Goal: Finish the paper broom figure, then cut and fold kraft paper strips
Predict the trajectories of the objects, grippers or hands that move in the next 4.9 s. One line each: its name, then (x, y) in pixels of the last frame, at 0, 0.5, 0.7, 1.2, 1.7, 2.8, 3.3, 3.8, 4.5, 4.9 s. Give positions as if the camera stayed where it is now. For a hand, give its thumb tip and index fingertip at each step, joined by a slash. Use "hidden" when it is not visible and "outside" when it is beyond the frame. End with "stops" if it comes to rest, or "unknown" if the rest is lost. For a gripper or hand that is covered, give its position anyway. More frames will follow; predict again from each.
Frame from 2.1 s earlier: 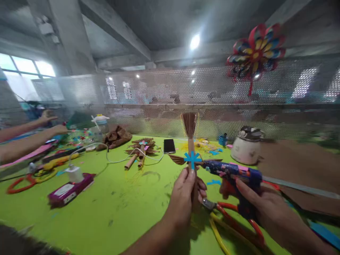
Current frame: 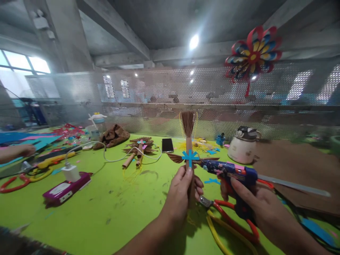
brown paper broom figure with blue star: (189, 151) (189, 151) (189, 151) (185, 149) (171, 146) (181, 148) (182, 148) (181, 148) (182, 148) (183, 148)
blue hot glue gun: (235, 172) (235, 171) (236, 172) hidden (238, 175) (203, 205) stops
narrow blue paper strip: (211, 181) (211, 181) (211, 181) (211, 181) (211, 181) (211, 181) (211, 176) hidden hidden (194, 169)
left hand: (193, 168)/(196, 175) (192, 167)/(196, 174) (193, 168)/(195, 174) (190, 165)/(191, 172) (177, 158)/(179, 159) (185, 162)/(186, 168) (186, 163)/(188, 167) (185, 162)/(186, 169) (185, 163)/(187, 169) (188, 164)/(189, 170)
right hand: (230, 182)/(226, 199) (229, 184)/(223, 195) (229, 185)/(221, 191) (225, 185)/(219, 192) (232, 176)/(231, 167) (220, 182)/(218, 183) (218, 175)/(220, 179) unknown

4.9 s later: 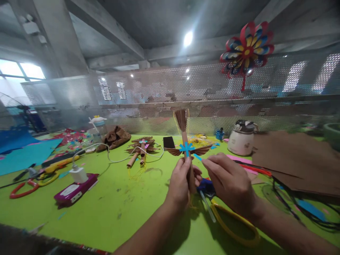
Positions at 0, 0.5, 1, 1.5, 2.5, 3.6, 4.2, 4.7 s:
brown paper broom figure with blue star: (185, 143) (192, 144) (189, 145) (191, 145) (191, 145) (194, 143) stops
narrow blue paper strip: (198, 157) (198, 157) (198, 157) (198, 157) (197, 157) (202, 159) (202, 159) (205, 159)
left hand: (190, 157)/(192, 164) (196, 161)/(199, 168) (194, 160)/(198, 169) (196, 161)/(199, 167) (196, 161)/(199, 168) (199, 162)/(202, 166) (199, 164)/(204, 165) (200, 163)/(205, 165)

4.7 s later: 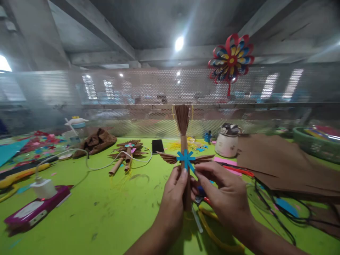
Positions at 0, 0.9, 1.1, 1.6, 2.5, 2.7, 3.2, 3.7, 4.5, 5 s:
brown paper broom figure with blue star: (184, 149) (183, 150) (184, 150) (181, 149) (180, 149) (177, 149) (183, 151) (185, 152) (186, 151) (180, 151)
left hand: (188, 170)/(193, 172) (185, 169)/(190, 172) (186, 170)/(192, 171) (185, 168)/(189, 171) (182, 167)/(187, 176) (180, 166)/(186, 174) (185, 167)/(188, 176) (190, 170)/(191, 176) (189, 171)/(192, 179) (184, 168)/(187, 175)
right hand: (198, 175)/(194, 172) (196, 179)/(194, 173) (197, 179)/(194, 173) (200, 177)/(196, 173) (213, 172)/(214, 174) (215, 161)/(219, 173) (194, 175)/(191, 180) (193, 178)/(189, 179) (194, 179)/(191, 179) (199, 173)/(198, 184)

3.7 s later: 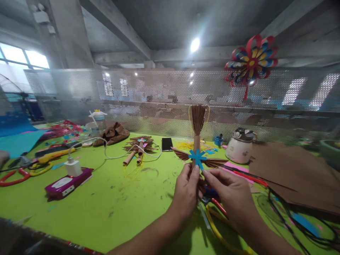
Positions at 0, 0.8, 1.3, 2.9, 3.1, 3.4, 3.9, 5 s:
brown paper broom figure with blue star: (197, 149) (198, 149) (192, 148) (185, 147) (185, 147) (185, 147) (180, 145) (188, 141)
narrow blue paper strip: (201, 166) (202, 166) (200, 170) (193, 163) (192, 164) (193, 165) (189, 160) (196, 157)
narrow blue paper strip: hidden hidden hidden hidden hidden (214, 169) (207, 162) (203, 158)
left hand: (201, 166)/(202, 172) (200, 167)/(202, 175) (195, 164)/(198, 171) (190, 160)/(191, 167) (190, 160)/(190, 167) (191, 161)/(191, 168) (184, 158)/(187, 164) (196, 165)/(192, 158)
right hand: (204, 174)/(199, 175) (205, 175)/(201, 176) (210, 170)/(208, 181) unknown

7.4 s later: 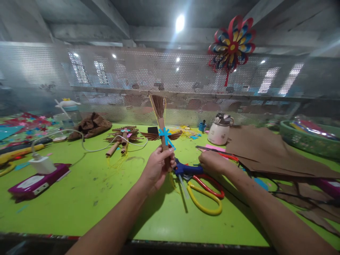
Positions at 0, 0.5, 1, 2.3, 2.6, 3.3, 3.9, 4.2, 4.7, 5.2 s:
brown paper broom figure with blue star: (163, 131) (164, 132) (170, 132) (150, 126) (151, 127) (160, 126) (160, 127) (159, 127) (161, 127) (163, 128)
blue hot glue gun: (186, 170) (186, 170) (186, 170) (208, 141) (201, 148) (176, 173) (175, 173) (173, 175) stops
narrow blue paper strip: (167, 142) (167, 143) (173, 144) (156, 139) (156, 140) hidden hidden hidden hidden hidden
narrow blue paper strip: (172, 144) (171, 146) (177, 148) (161, 143) (162, 143) hidden hidden hidden hidden hidden
narrow blue paper strip: hidden (193, 154) (185, 165) (175, 153) (176, 153) (182, 159) stops
left hand: (176, 150)/(171, 150) (177, 152)/(172, 153) (187, 161)/(178, 152) (170, 149)/(165, 147) (170, 150)/(165, 149) (181, 154)/(172, 153) (179, 153)/(172, 153) (178, 153)/(170, 153) (165, 146)/(168, 154) (167, 148)/(167, 154)
right hand: (205, 166)/(204, 168) (198, 158)/(196, 161) (190, 169)/(190, 171) (208, 149)/(203, 144) unknown

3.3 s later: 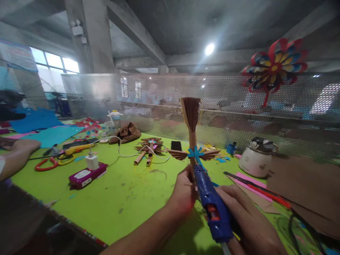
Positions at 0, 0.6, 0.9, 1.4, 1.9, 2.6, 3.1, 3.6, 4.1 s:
left hand: (216, 180)/(203, 175) (212, 178)/(202, 175) (210, 177)/(201, 174) (196, 165)/(198, 175) (198, 168)/(197, 174) (196, 167)/(198, 176) (195, 166)/(198, 176) (198, 170)/(199, 176) (198, 170)/(198, 176)

